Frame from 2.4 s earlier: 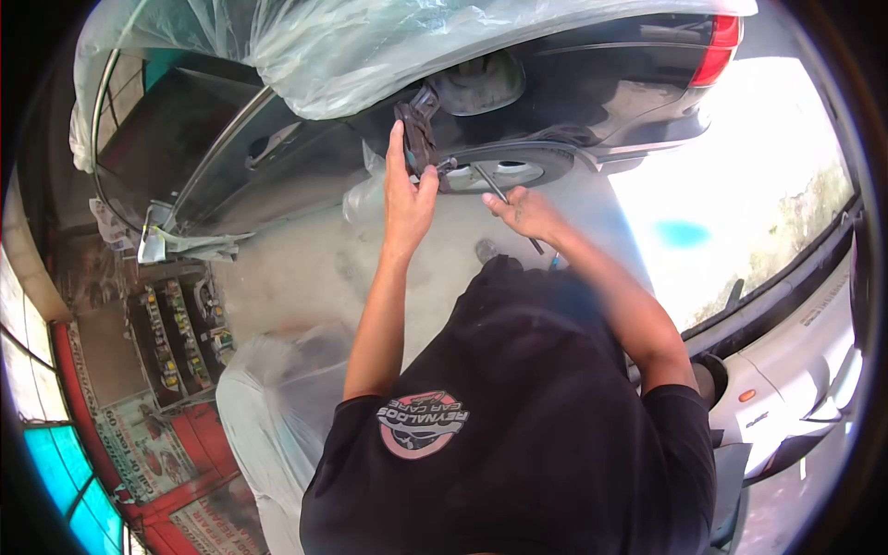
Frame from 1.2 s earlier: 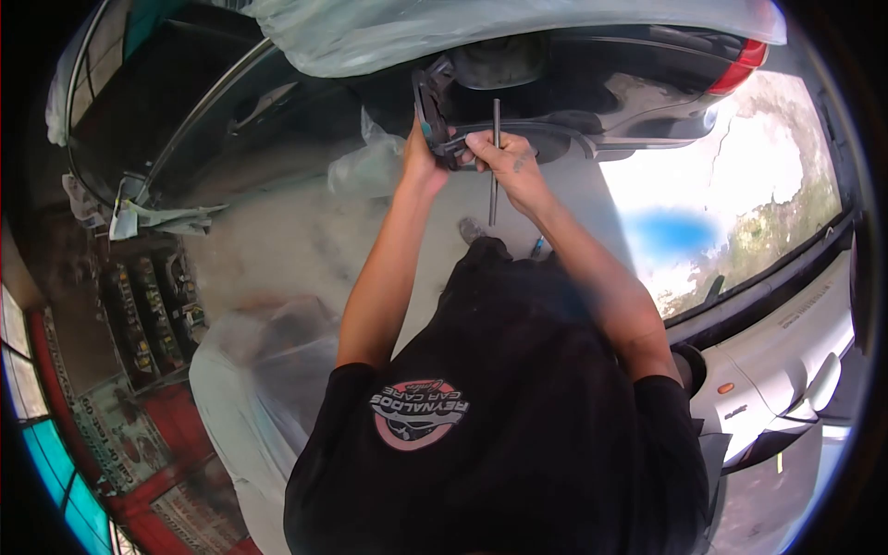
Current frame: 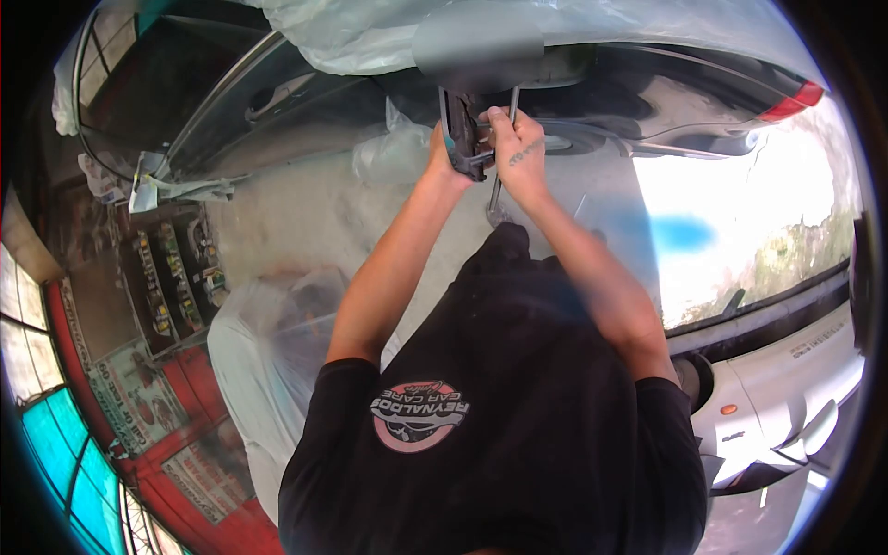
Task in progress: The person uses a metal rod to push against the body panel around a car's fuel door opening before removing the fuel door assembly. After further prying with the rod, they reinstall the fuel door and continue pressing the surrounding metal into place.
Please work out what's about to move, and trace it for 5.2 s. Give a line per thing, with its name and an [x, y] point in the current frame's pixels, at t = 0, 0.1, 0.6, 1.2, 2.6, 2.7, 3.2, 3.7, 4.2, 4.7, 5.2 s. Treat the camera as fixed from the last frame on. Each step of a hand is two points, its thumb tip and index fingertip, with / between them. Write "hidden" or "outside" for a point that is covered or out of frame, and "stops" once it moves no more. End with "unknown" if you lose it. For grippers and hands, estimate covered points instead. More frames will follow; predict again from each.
metal T-handle socket wrench: [506, 144] [504, 142] [509, 139] [509, 135] [520, 152] [535, 164] [579, 177] [582, 147] [575, 130] [570, 147] [557, 145]
black hinged fuel door: [462, 132] [461, 124] [462, 124] [462, 126] [469, 121] [469, 119] [519, 104] [552, 56] [542, 59] [548, 66] [548, 67]
left hand: [456, 98]/[480, 105] [458, 95]/[480, 100] [456, 96]/[477, 89] [461, 98]/[480, 100] [461, 111]/[477, 118] [457, 116]/[475, 122] [505, 109]/[521, 111] outside [487, 51]/[504, 32] [561, 28]/[595, 28] [567, 44]/[602, 47]
right hand: [495, 110]/[483, 124] [492, 110]/[481, 123] [492, 105]/[487, 118] [494, 104]/[485, 120] [507, 116]/[494, 131] [521, 134]/[510, 148] [560, 151]/[555, 143] [605, 83]/[596, 81] [596, 87]/[598, 79] [590, 102]/[589, 84] [576, 106]/[578, 87]

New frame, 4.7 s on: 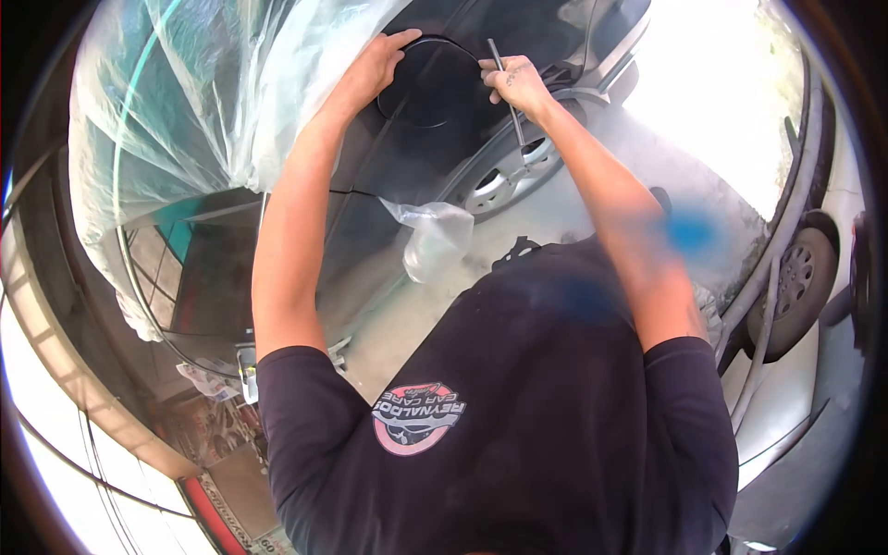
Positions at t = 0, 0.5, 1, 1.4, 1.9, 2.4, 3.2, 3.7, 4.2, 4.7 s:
metal T-handle socket wrench: [515, 122] [508, 131] [501, 148] [502, 144] [507, 144] [506, 144] [607, 174] [568, 141] [467, 81] [464, 64]
black hinged fuel door: [430, 82] [433, 84] [436, 88] [434, 87] [436, 85] [432, 84] [426, 149] [375, 166] [370, 145] [381, 140]
left hand: [398, 52]/[414, 30] [411, 57]/[431, 35] [423, 49]/[442, 35] [424, 49]/[442, 35] [420, 45]/[437, 33] [407, 38]/[422, 33] [397, 160]/[386, 168] [337, 175]/[328, 149] [331, 173]/[330, 140] [373, 193]/[381, 166]
right hand: [487, 77]/[479, 68] [483, 89]/[477, 77] [482, 113]/[477, 89] [484, 109]/[479, 84] [489, 111]/[479, 85] [488, 112]/[479, 84] [590, 192]/[579, 175] [624, 137]/[612, 147] [503, 83]/[491, 80] [500, 65]/[500, 69]

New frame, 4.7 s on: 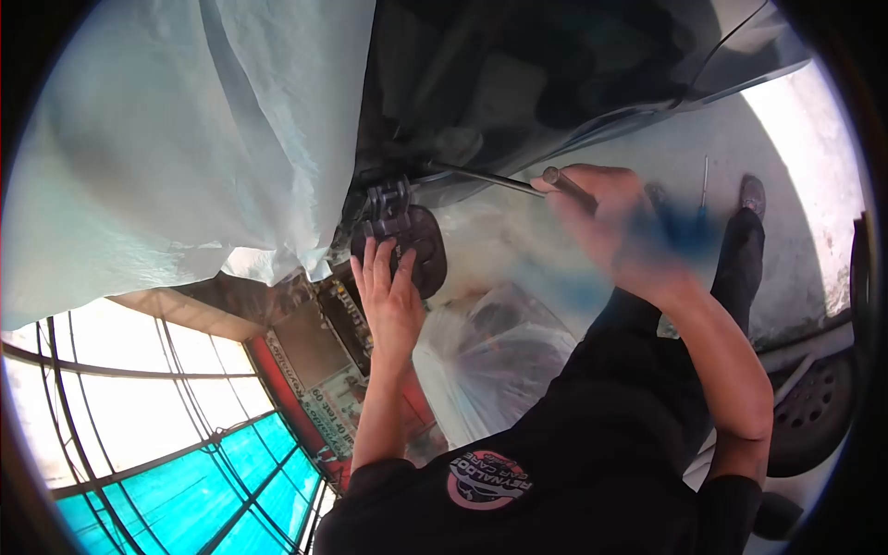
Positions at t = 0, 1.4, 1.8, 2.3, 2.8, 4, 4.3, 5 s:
metal T-handle socket wrench: [511, 183] [486, 188] [496, 186] [492, 177] [487, 167] hidden hidden [581, 165]
black hinged fuel door: [404, 250] [387, 250] [387, 250] [387, 250] [387, 250] [387, 250] [387, 250] [442, 236]
left hand: [404, 282]/[410, 252] [450, 249]/[451, 234] [478, 217]/[465, 181] [419, 161]/[491, 154] [463, 192]/[447, 158] [397, 110]/[486, 159] [447, 232]/[522, 220] [407, 213]/[387, 186]
right hand: [564, 202]/[564, 201] [529, 196]/[518, 198] [531, 192]/[514, 193] [517, 192]/[512, 186] [527, 192]/[516, 185] [530, 176]/[511, 163] [546, 164]/[550, 164] [633, 187]/[636, 185]

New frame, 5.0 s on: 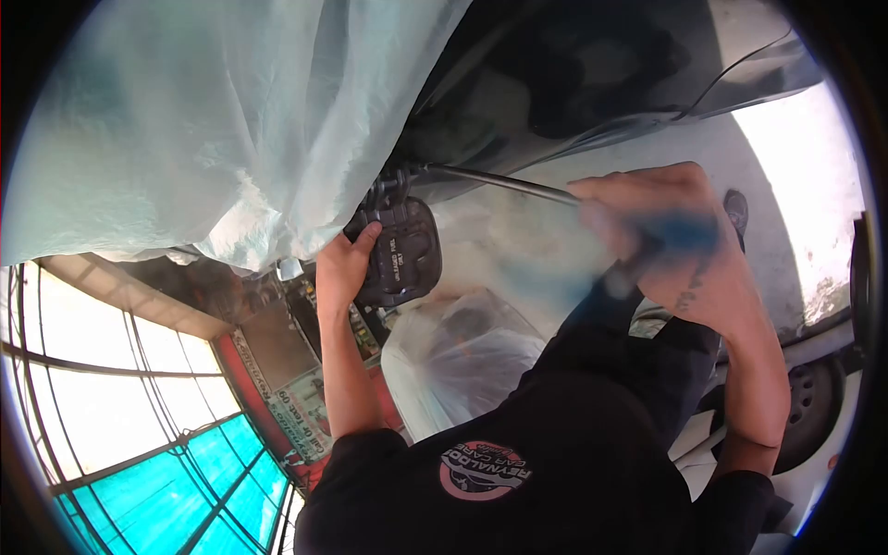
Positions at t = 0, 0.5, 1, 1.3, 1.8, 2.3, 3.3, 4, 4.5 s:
metal T-handle socket wrench: [538, 190] [517, 306] [459, 302] [444, 300] [446, 296] [453, 300] [428, 308] stops
left hand: [362, 226]/[343, 197] [378, 214]/[378, 207] [375, 212]/[376, 203] [374, 214]/[370, 202] [391, 209]/[383, 203] [395, 200]/[379, 209] [379, 198]/[372, 209] [382, 194]/[379, 200] [379, 195]/[376, 200]
right hand: [597, 217]/[601, 214] [527, 286]/[502, 237] [464, 272]/[446, 229] [457, 266]/[440, 222] [466, 266]/[440, 227] [469, 266]/[441, 224] [457, 264]/[431, 227] [462, 262]/[440, 225] [466, 266]/[440, 230]

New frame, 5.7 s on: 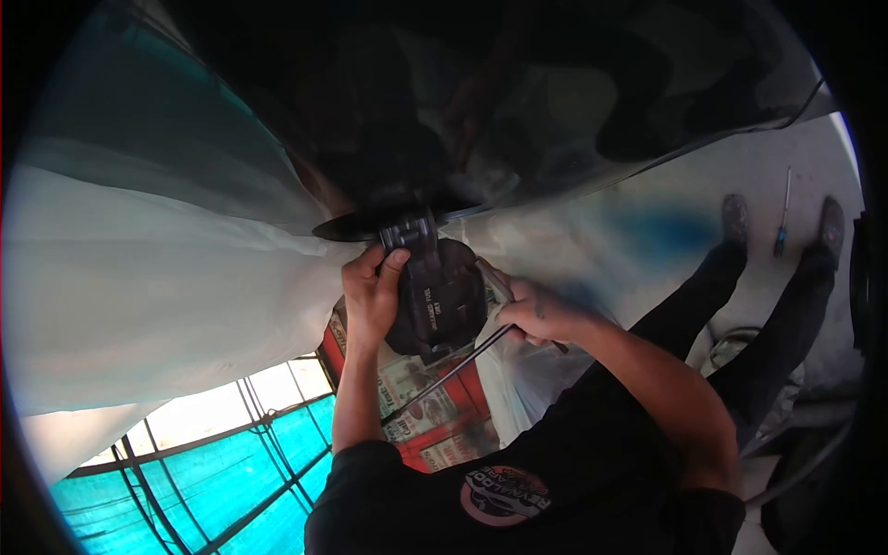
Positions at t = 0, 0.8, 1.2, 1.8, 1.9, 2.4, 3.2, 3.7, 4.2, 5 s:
metal T-handle socket wrench: [469, 358] [471, 361] [468, 361] [469, 359] [464, 356] [476, 352] [481, 349] [482, 346] [591, 365] [563, 259]
right hand: [507, 322]/[486, 269] [500, 324]/[480, 266] [499, 323]/[476, 266] [504, 322]/[479, 271] [502, 322]/[480, 278] [506, 320]/[483, 269] [505, 312]/[479, 254] [506, 313]/[480, 259] [645, 357]/[630, 355] [632, 317]/[607, 283]

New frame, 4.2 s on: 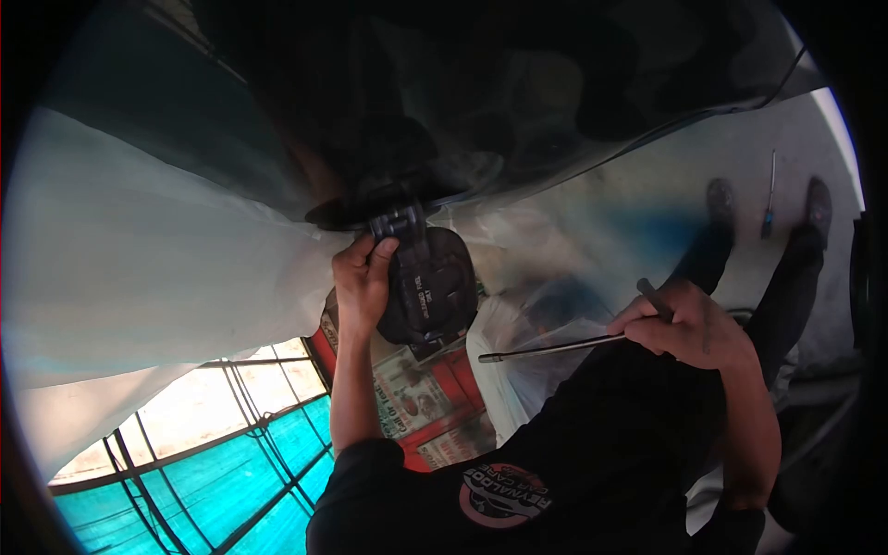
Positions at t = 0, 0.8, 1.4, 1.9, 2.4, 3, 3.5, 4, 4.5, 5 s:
metal T-handle socket wrench: [583, 343] [549, 234] [512, 227] [492, 250] [494, 230] [470, 235] [467, 226] [495, 241] [504, 296] [482, 253]
right hand: [636, 332]/[621, 332] [620, 288]/[593, 253] [586, 278]/[561, 258] [529, 281]/[533, 275] [574, 272]/[524, 238] [502, 298]/[521, 286] [502, 261]/[525, 267] [557, 280]/[531, 252] [531, 296]/[525, 281] [513, 277]/[489, 259]

